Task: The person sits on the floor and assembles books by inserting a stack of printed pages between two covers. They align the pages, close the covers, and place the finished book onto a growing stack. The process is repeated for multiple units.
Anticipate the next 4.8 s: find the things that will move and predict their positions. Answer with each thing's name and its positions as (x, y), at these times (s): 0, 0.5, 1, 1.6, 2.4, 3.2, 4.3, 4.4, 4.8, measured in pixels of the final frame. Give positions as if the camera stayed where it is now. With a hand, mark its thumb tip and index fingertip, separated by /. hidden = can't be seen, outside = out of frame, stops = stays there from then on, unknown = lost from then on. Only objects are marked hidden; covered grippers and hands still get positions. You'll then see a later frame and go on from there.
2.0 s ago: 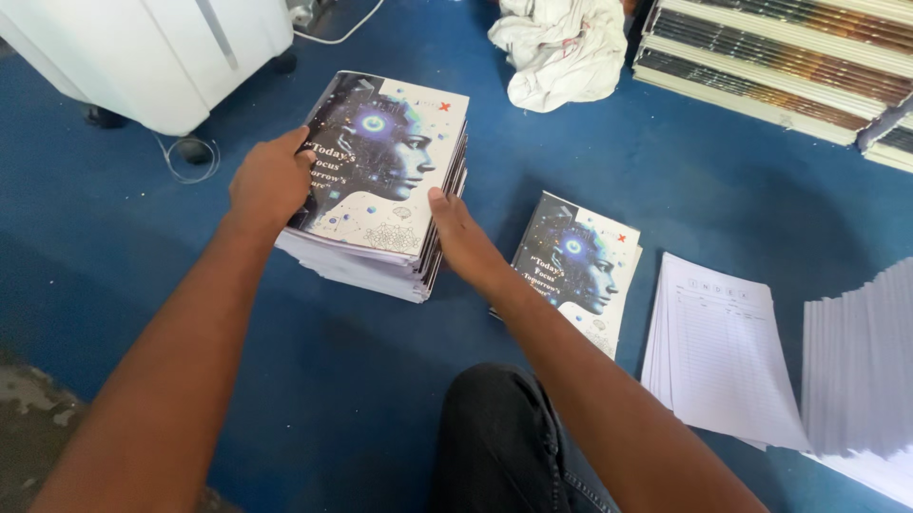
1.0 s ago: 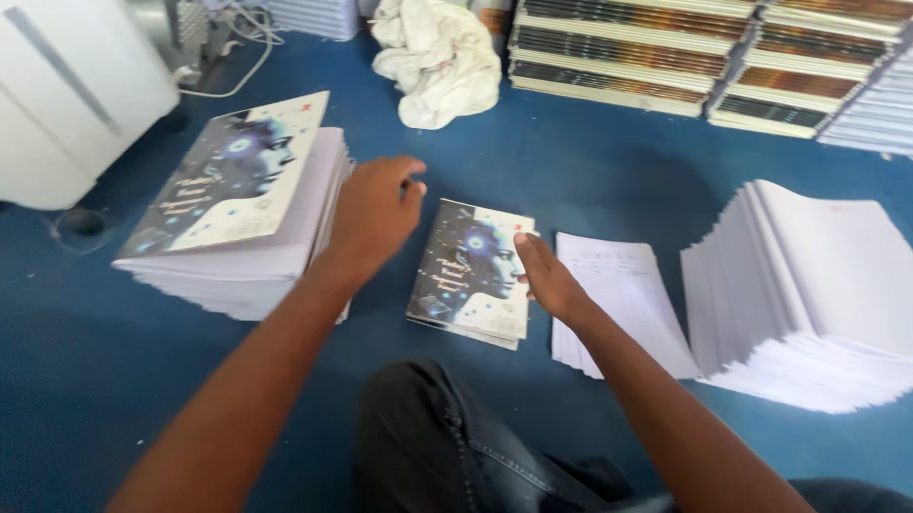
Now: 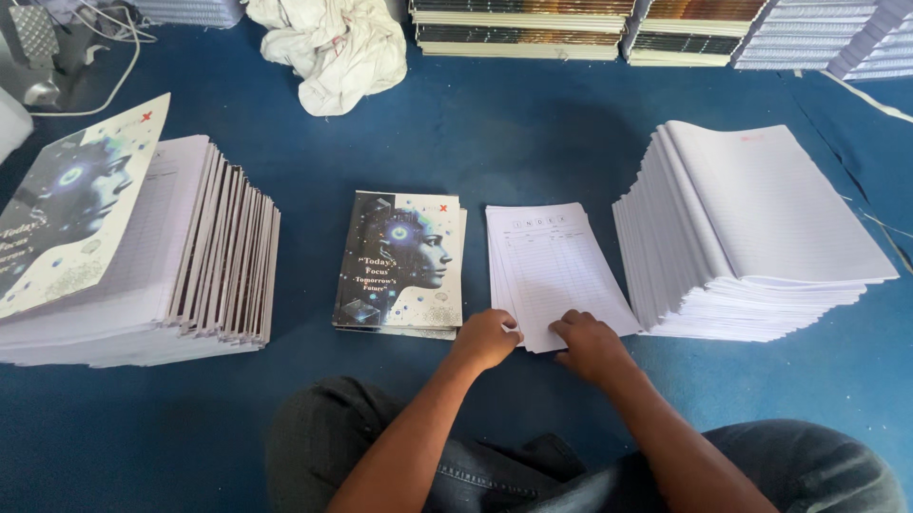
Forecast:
folded index sheet: (556, 271) (557, 267) (557, 264) (556, 263) (562, 265) (562, 263) (562, 266) (558, 266) (554, 242)
left hand: (519, 337)/(512, 327) (510, 325)/(503, 331) (513, 304)/(521, 322) (525, 319)/(528, 329) (511, 325)/(505, 320) (526, 306)/(528, 314) (531, 316)/(512, 302) (533, 309)/(518, 301) (541, 280)/(542, 294)
right hand: (561, 359)/(553, 326) (554, 321)/(552, 318) (549, 322)/(554, 318) (560, 334)/(564, 332) (562, 322)/(562, 316) (556, 323)/(556, 312) (599, 288)/(606, 312) (589, 290)/(599, 308) (555, 312)/(574, 309)

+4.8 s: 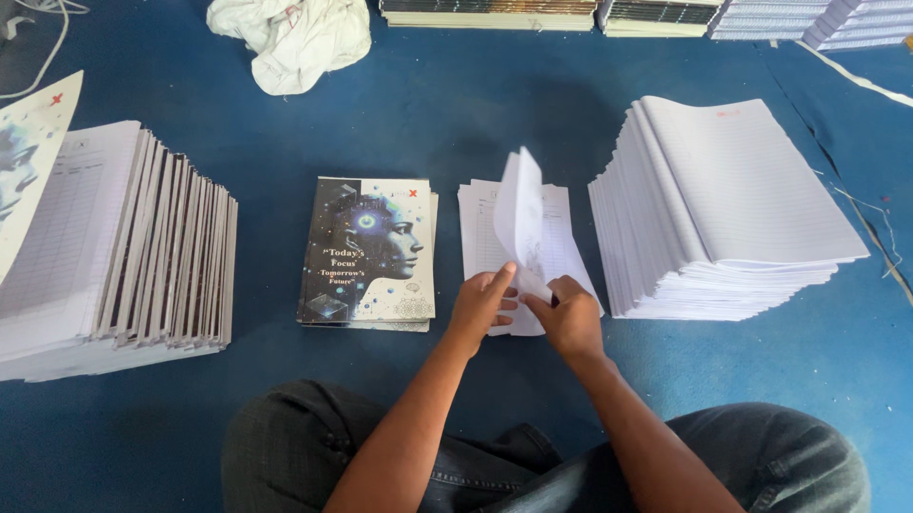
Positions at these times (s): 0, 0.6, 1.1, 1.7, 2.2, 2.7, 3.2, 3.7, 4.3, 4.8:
folded index sheet: (522, 228) (514, 255) (518, 253) (504, 241) (500, 248) (501, 248) (500, 246) (502, 235) (510, 214) (510, 214)
bundle of ruled pages: (747, 180) (747, 180) (747, 180) (747, 180) (747, 180) (747, 180) (753, 162) (775, 141) (786, 95) (731, 126)
left hand: (510, 267)/(512, 281) (483, 262)/(494, 276) (478, 276)/(485, 277) (408, 262)/(407, 260) (399, 277)/(398, 271) (408, 265)/(394, 254) (433, 252)/(424, 239) (470, 244)/(469, 235) (598, 184)/(610, 199) (701, 173)/(700, 189)
right hand: (525, 299)/(545, 295) (512, 311)/(540, 312) (510, 301)/(535, 289) (591, 262)/(603, 259) (574, 287)/(628, 255) (574, 258)/(580, 231) (684, 196)/(708, 179) (717, 173)/(723, 148) (719, 134)/(740, 58) (726, 152)/(721, 125)

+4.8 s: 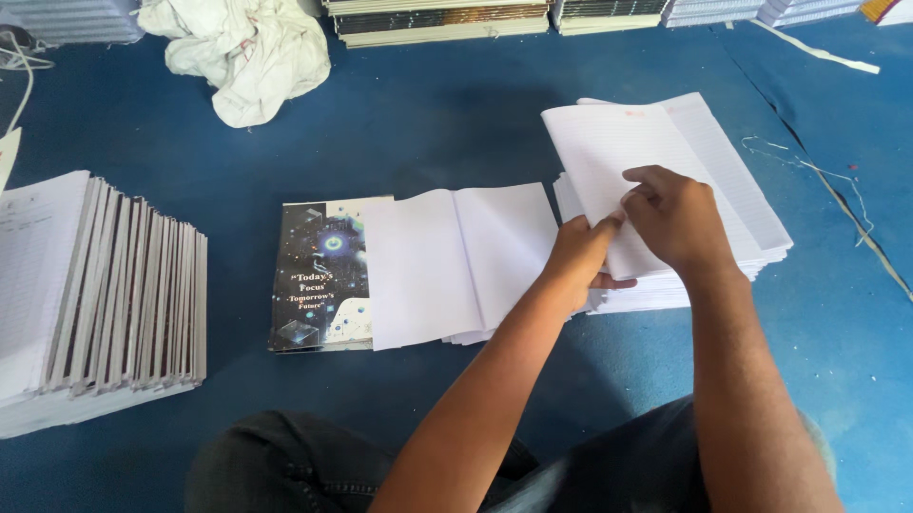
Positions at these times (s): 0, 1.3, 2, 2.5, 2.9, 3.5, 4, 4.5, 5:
folded index sheet: (468, 262) (468, 262) (468, 262) (428, 263) (430, 267) (449, 259) (489, 247) (490, 237) (499, 237)
bundle of ruled pages: (635, 178) (516, 193) (502, 224) (518, 227) (521, 229) (518, 240) (541, 196) (546, 188) (555, 181)
left hand: (619, 216)/(625, 225) (457, 222)/(472, 222) (453, 265)/(464, 257) (421, 303)/(360, 286) (394, 300)/(362, 278) (435, 262)/(441, 259) (475, 301)/(457, 275) (430, 259)/(433, 247) (429, 252)/(444, 244)
right hand: (634, 199)/(630, 175) (563, 201)/(582, 212) (537, 242)/(545, 229) (549, 243)/(557, 226) (551, 245)/(558, 226) (547, 253)/(551, 236) (545, 258)/(545, 245) (540, 243)/(540, 240) (538, 249)/(536, 242)

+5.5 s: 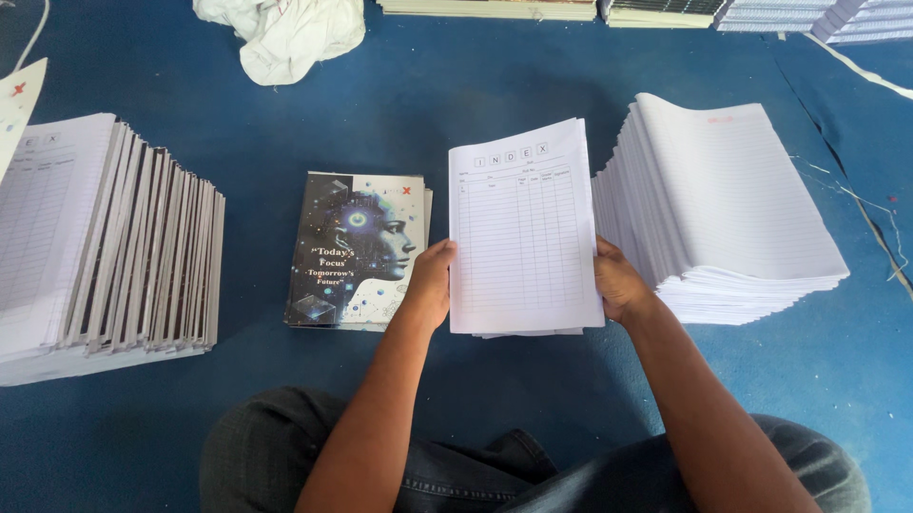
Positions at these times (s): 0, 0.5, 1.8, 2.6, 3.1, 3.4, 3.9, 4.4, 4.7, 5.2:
folded index sheet: (524, 231) (524, 229) (526, 228) (520, 236) (532, 226) (524, 237) (517, 240) (524, 236) (514, 239) (501, 249)
left hand: (452, 242)/(471, 241) (453, 240)/(471, 238) (475, 241)/(479, 244) (484, 242)/(484, 237) (486, 237)/(491, 232) (484, 244)/(484, 240) (482, 253)/(479, 247) (446, 251)/(420, 245) (427, 314)/(405, 269) (410, 277)/(402, 279)
right hand: (562, 252)/(560, 239) (563, 254)/(560, 240) (564, 248)/(557, 240) (561, 240)/(549, 246) (579, 233)/(551, 220) (605, 212)/(569, 229) (547, 256)/(546, 244) (552, 253)/(555, 237) (540, 254)/(543, 241) (527, 263)/(533, 249)

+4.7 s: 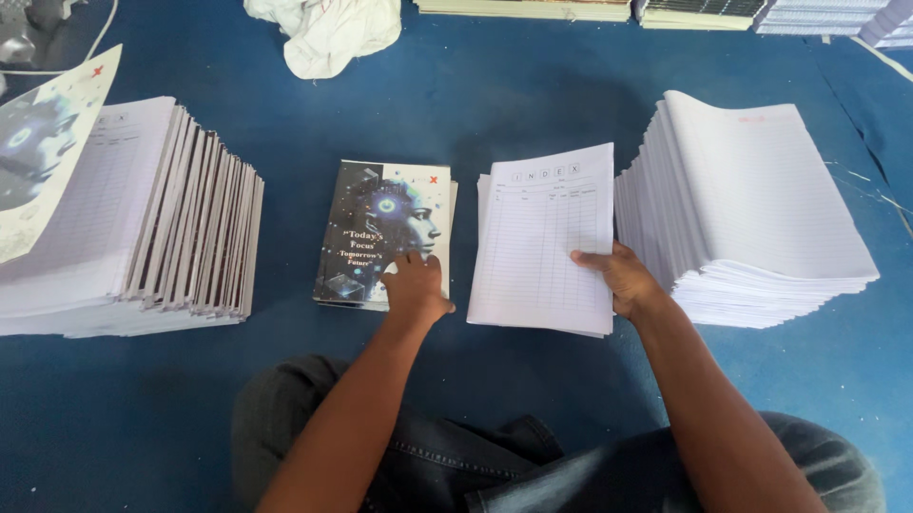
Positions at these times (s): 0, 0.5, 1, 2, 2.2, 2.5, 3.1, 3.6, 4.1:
folded index sheet: (545, 238) (531, 247) (532, 251) (517, 239) (525, 216) (550, 200) (602, 179) (614, 156) hidden
robot-face notebook cover: (387, 232) (384, 236) (390, 235) (435, 247) (440, 234) (466, 217) (502, 205) (518, 211) (521, 215)
left hand: (449, 310)/(429, 264) (433, 272)/(425, 274) (443, 266)/(430, 265) (503, 276)/(487, 269) (520, 271)/(505, 273) (432, 211)/(419, 183) (434, 200)/(428, 166) (446, 209)/(443, 173) (450, 208)/(449, 177)
right hand: (570, 256)/(573, 242) (556, 264)/(561, 251) (556, 266)/(559, 254) (499, 272)/(500, 262) (498, 263)/(493, 250) (514, 245)/(510, 235) (559, 233)/(553, 221) (565, 243)/(565, 221) (568, 239)/(567, 224)

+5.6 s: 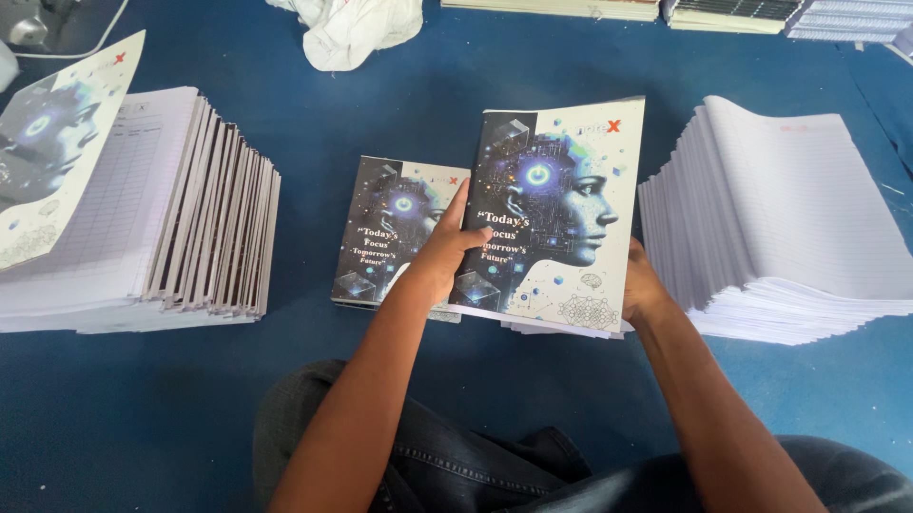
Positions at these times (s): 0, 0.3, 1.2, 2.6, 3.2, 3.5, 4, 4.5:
notebook with robot-face cover: (74, 182) (74, 182) (74, 182) (83, 180) (9, 195) hidden hidden hidden
robot-face notebook cover: (546, 214) (547, 216) (526, 217) (352, 116) (152, 144) (133, 151) (131, 166) (136, 167)
left hand: (491, 233)/(470, 180) (492, 233)/(473, 178) (476, 230)/(461, 178) (82, 214)/(124, 226) outside/(101, 228) (49, 236)/(104, 242) (45, 237)/(78, 268) (27, 240)/outside
right hand: (583, 249)/(578, 238) (590, 244)/(581, 234) (579, 244)/(569, 224) (427, 142)/(419, 121) (241, 152)/(236, 144) (218, 163)/(217, 157) (212, 178)/(223, 180) (202, 183)/(227, 179)

